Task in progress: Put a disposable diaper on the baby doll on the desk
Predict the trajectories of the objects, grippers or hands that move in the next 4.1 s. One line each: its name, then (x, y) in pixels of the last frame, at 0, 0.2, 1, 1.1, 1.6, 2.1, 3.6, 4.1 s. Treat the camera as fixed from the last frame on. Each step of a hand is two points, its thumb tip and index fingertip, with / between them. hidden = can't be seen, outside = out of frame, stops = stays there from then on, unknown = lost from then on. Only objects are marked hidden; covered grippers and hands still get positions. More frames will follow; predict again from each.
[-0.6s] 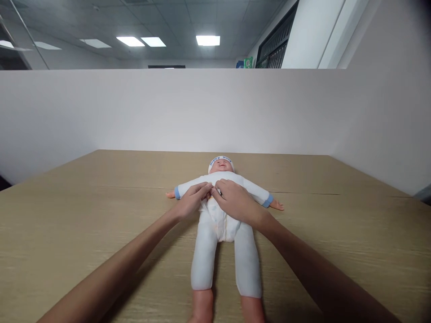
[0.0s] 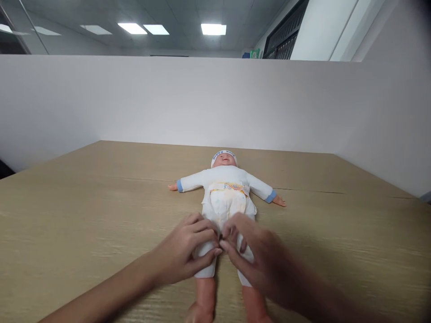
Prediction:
left hand: (219, 248)/(217, 250) (219, 238)/(211, 236) (225, 228)/(220, 228) (225, 227)/(218, 224) (224, 224)/(213, 213) (221, 214)/(222, 210) (210, 200)/(224, 188) (255, 206)/(248, 188)
right hand: (228, 236)/(227, 234) (241, 238)/(242, 241) (235, 236)/(237, 235) (235, 233)/(238, 231) (247, 220)/(247, 224) (240, 221)/(242, 226) (248, 194)/(253, 199) (253, 185)/(258, 194)

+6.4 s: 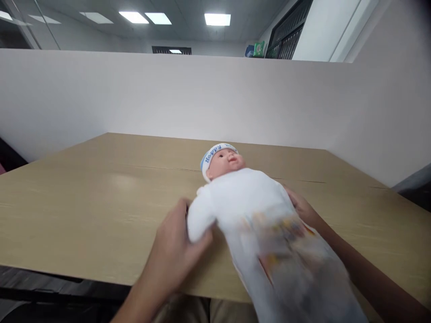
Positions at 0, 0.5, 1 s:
baby doll in white outfit: (263, 224) outside outside
white disposable diaper: (293, 260) outside outside
right hand: (272, 202)/(264, 186) outside outside

